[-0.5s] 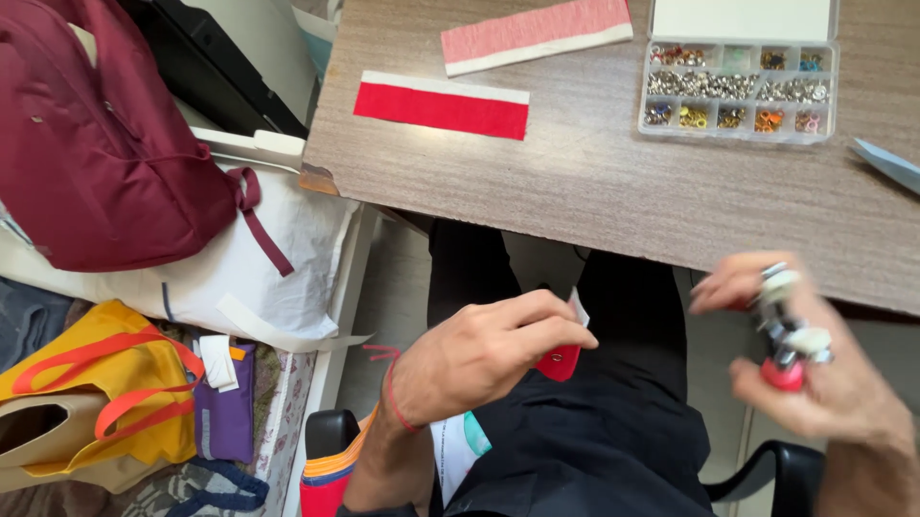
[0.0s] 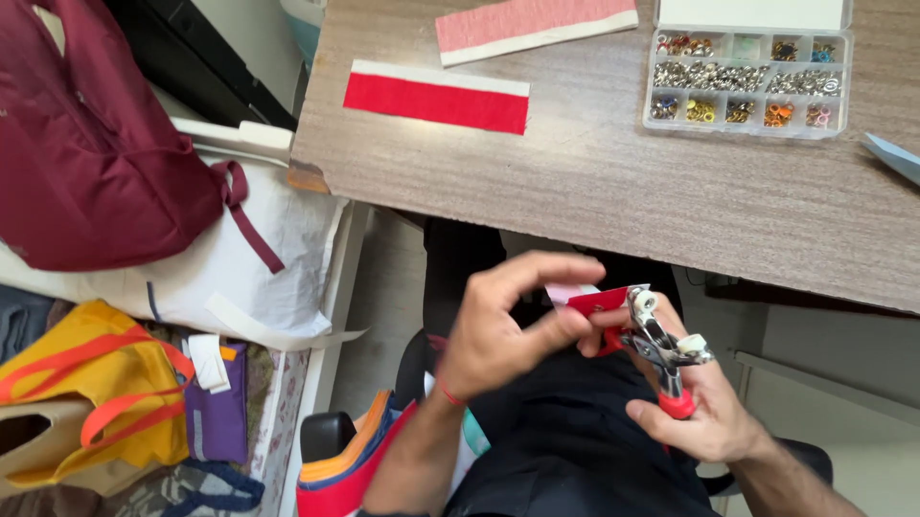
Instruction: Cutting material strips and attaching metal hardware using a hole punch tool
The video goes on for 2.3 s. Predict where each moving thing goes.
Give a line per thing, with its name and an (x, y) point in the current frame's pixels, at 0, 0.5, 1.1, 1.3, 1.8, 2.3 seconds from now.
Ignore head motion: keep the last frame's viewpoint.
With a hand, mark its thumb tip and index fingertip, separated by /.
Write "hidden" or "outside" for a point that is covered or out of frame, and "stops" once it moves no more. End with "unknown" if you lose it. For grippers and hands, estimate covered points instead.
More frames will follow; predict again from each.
red fabric strip with metal ring: (594, 302) (569, 292) (592, 308) (584, 311) (583, 327) (579, 364)
red-handled metal snap pliers: (658, 349) (644, 332) (630, 342) (630, 350) (629, 365) (643, 366)
left hand: (583, 309)/(594, 270) (551, 282)/(552, 256) (588, 318)/(601, 286) (572, 325)/(598, 290) (591, 325)/(587, 310) (568, 364)/(581, 366)
right hand: (625, 400)/(603, 323) (607, 361)/(612, 295) (602, 368)/(605, 295) (599, 378)/(606, 299) (591, 381)/(610, 308) (608, 372)/(634, 313)

